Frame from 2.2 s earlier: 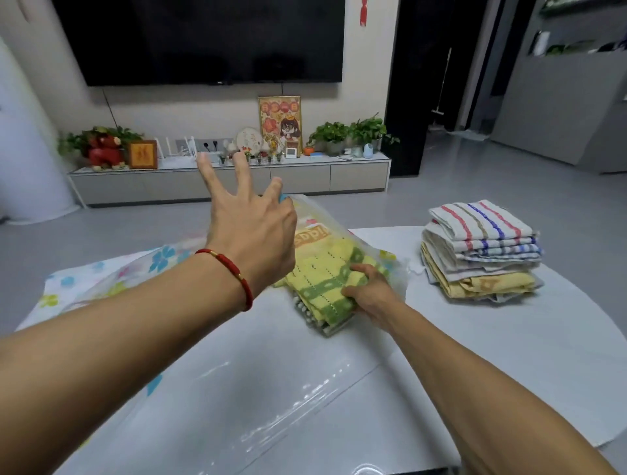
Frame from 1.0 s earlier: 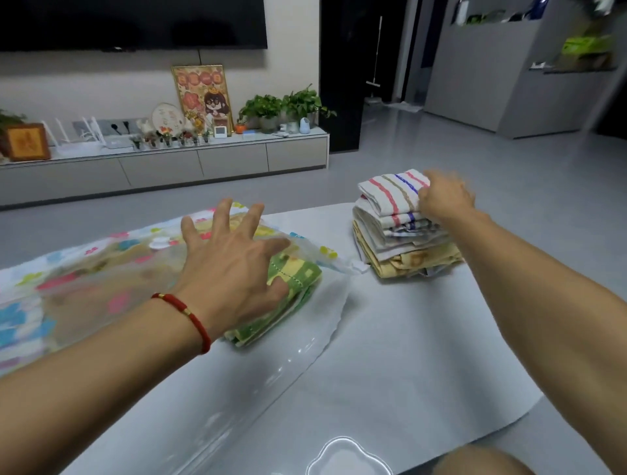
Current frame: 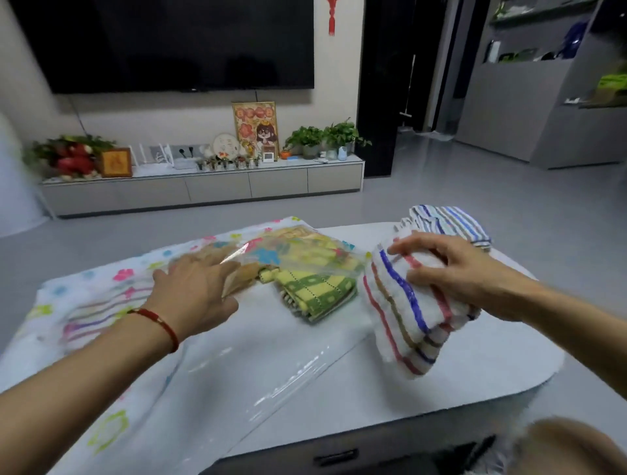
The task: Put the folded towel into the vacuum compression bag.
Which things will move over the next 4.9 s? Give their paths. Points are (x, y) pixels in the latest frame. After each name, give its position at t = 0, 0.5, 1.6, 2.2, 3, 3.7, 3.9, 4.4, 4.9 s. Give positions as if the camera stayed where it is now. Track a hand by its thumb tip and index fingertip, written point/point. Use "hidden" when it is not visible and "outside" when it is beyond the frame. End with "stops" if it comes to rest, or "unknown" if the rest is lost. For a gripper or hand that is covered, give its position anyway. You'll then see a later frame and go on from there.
clear flower-print vacuum bag: (196, 309) (203, 315) (264, 278) (266, 284) (204, 317) (235, 295) (254, 282) (263, 280) (189, 328)
white towel with red, blue and brown stripes: (413, 304) (233, 322) (250, 345) stops
blue striped towel: (449, 223) (449, 223) (436, 224) (449, 235) (245, 286) (254, 309) (256, 315) stops
white towel with pastel stripes: (407, 229) (407, 229) (407, 229) (407, 229) (407, 229) (407, 229) (425, 234) (437, 236) (408, 367)
left hand: (235, 298)/(241, 264) (242, 258)/(242, 218) (337, 259)/(336, 230) (323, 274)/(315, 248) (230, 263)/(229, 222) (313, 283)/(317, 255) (329, 272)/(327, 247) (327, 273)/(314, 256) (218, 377)/(215, 345)
right hand: (407, 272)/(388, 253) (238, 341)/(246, 322) (466, 225)/(462, 222) (462, 233)/(446, 216) (247, 302)/(246, 279) (435, 255)/(426, 253) (460, 232)/(461, 221) (453, 242)/(451, 215) (432, 304)/(405, 279)

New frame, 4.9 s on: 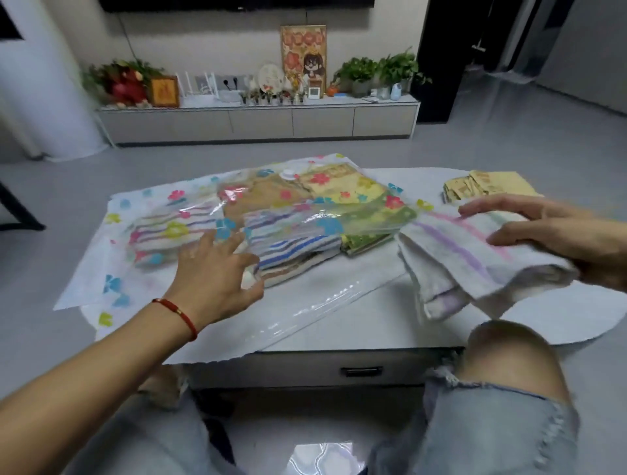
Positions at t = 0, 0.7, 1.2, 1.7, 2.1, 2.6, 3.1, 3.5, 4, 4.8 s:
clear flower-print vacuum bag: (240, 240) (257, 230) (254, 232) (251, 237) (297, 212) (299, 214) (251, 238) (262, 225) (258, 228) (249, 234)
white towel with pastel stripes: (475, 262) (203, 270) (204, 279) (235, 291) stops
yellow towel with orange lettering: (490, 186) (490, 186) (490, 186) (490, 186) (486, 196) (498, 211) (459, 280) (227, 260) (209, 267) (168, 254)
left hand: (264, 285)/(261, 259) (210, 198)/(219, 194) (215, 213)/(224, 187) (313, 237)/(311, 208) (367, 216)/(360, 196) (351, 213)/(334, 196) (248, 276)/(241, 247) (215, 190)/(219, 189) (207, 190)/(212, 196) (283, 243)/(277, 212)
right hand: (487, 240)/(462, 212) (177, 298)/(190, 272) (216, 302)/(217, 276) (398, 260)/(382, 258) (509, 198)/(504, 192) (508, 209)/(505, 191) (469, 253)/(447, 231) (234, 233)/(224, 215) (185, 281)/(215, 252) (357, 245)/(368, 235)

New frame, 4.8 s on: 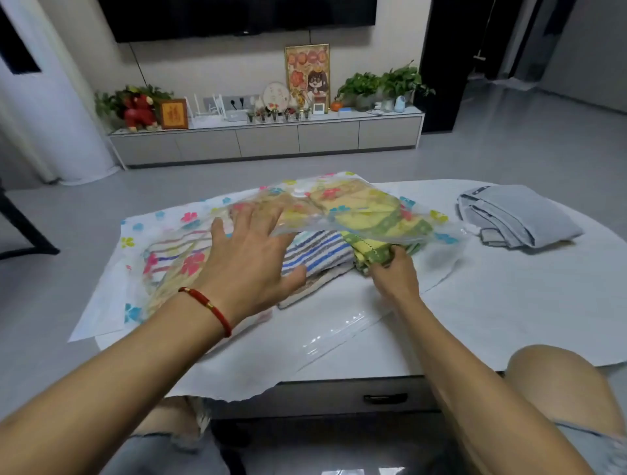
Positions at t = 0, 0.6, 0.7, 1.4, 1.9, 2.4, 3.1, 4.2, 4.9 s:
clear flower-print vacuum bag: (269, 260) (298, 248) (311, 241) (334, 231) (287, 255) (296, 247) (304, 242) (296, 257) (281, 269)
green and yellow checked towel: (384, 243) (396, 235) stops
gray towel: (514, 215) (514, 215) (509, 211) (523, 222) (527, 278) (334, 237) (341, 239) stops
thin yellow towel with orange print: hidden hidden hidden (546, 192) (546, 192) (546, 192) (546, 192) (520, 306) (387, 345)
left hand: (305, 268)/(296, 235) (375, 270)/(368, 250) (390, 253)/(384, 223) (396, 216)/(388, 180) (385, 182)/(378, 146) (392, 165)/(377, 170) (401, 216)/(391, 195) (351, 263)/(342, 239) (282, 220)/(290, 200)
right hand: (375, 264)/(387, 253) (521, 243)/(511, 245) (532, 226)/(524, 222) (528, 226)/(544, 191) (543, 245)/(516, 221) (348, 238)/(360, 222) (452, 215)/(458, 236) (515, 298)/(512, 301) (384, 316)/(367, 290)

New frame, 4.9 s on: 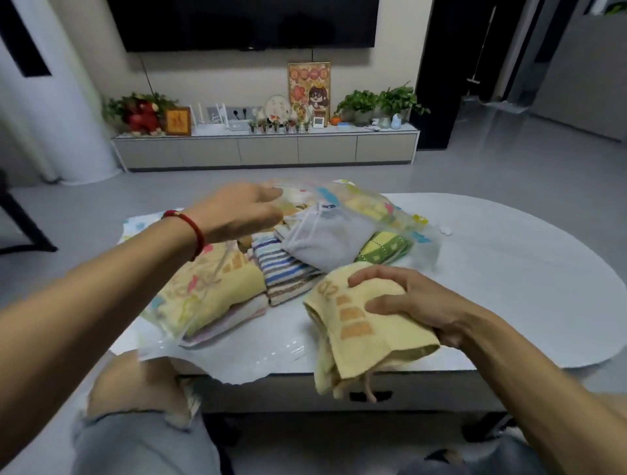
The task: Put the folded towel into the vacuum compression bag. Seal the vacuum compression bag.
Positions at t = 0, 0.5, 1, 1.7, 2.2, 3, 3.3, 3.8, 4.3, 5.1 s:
clear flower-print vacuum bag: (274, 264) (283, 259) (276, 252) (269, 257) (265, 254) (270, 266) (292, 268) (296, 262) (319, 262) (321, 265)
green and yellow checked towel: (384, 247) (384, 247) (384, 247) (372, 245) (395, 275) stops
blue striped towel: (279, 262) (279, 262) (279, 262) (279, 262) (302, 257) (299, 269) stops
gray towel: (328, 238) (328, 238) (314, 228) (342, 236) stops
thin yellow towel with orange print: (364, 328) (249, 265) (235, 249) stops
small white sealing clip: (445, 231) (445, 231) (445, 231) (445, 231) (445, 231) (445, 231) (445, 231) (477, 325) (474, 318) (469, 324)
left hand: (276, 218)/(284, 202) (278, 209)/(291, 203) (275, 196)/(277, 214) (304, 220)/(308, 187) (277, 246)/(300, 203) (303, 326)/(310, 297) (273, 312)/(284, 303) (455, 331)/(447, 313) (475, 313)/(469, 313) (470, 320)/(466, 319)
right hand: (366, 310)/(352, 287) (281, 273)/(286, 253) (321, 226)/(328, 215) (363, 259)/(373, 243) (296, 285)/(297, 270) (351, 327)/(354, 303) (359, 346)/(353, 340) (473, 307)/(479, 317) (479, 308)/(487, 317) (477, 317)/(497, 330)

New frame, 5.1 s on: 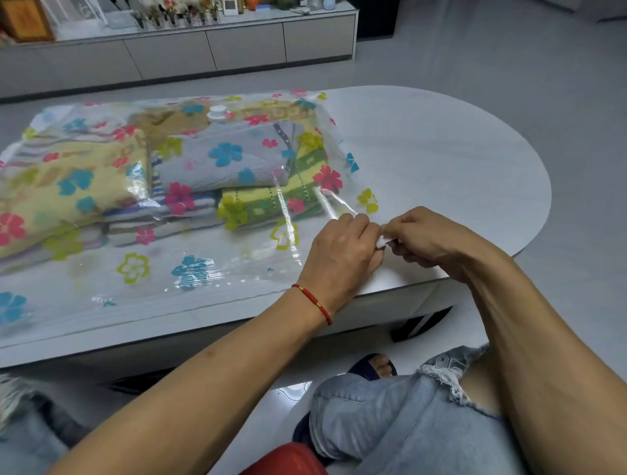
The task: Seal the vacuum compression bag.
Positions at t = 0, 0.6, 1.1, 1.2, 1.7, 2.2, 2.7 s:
clear flower-print vacuum bag: (167, 201) (162, 203) (153, 204) (143, 205) stops
left hand: (370, 241)/(366, 240) (290, 260)/(287, 264) (264, 261)/(260, 263) (263, 266)/(268, 257) (220, 278)/(221, 277) (256, 270)/(244, 273) (145, 296)/(141, 296)
right hand: (380, 235)/(397, 248) (392, 223)/(407, 243) (401, 226)/(418, 257) (372, 220)/(390, 208) (287, 263)/(295, 265) (304, 263)/(299, 262) (291, 266)/(290, 243)

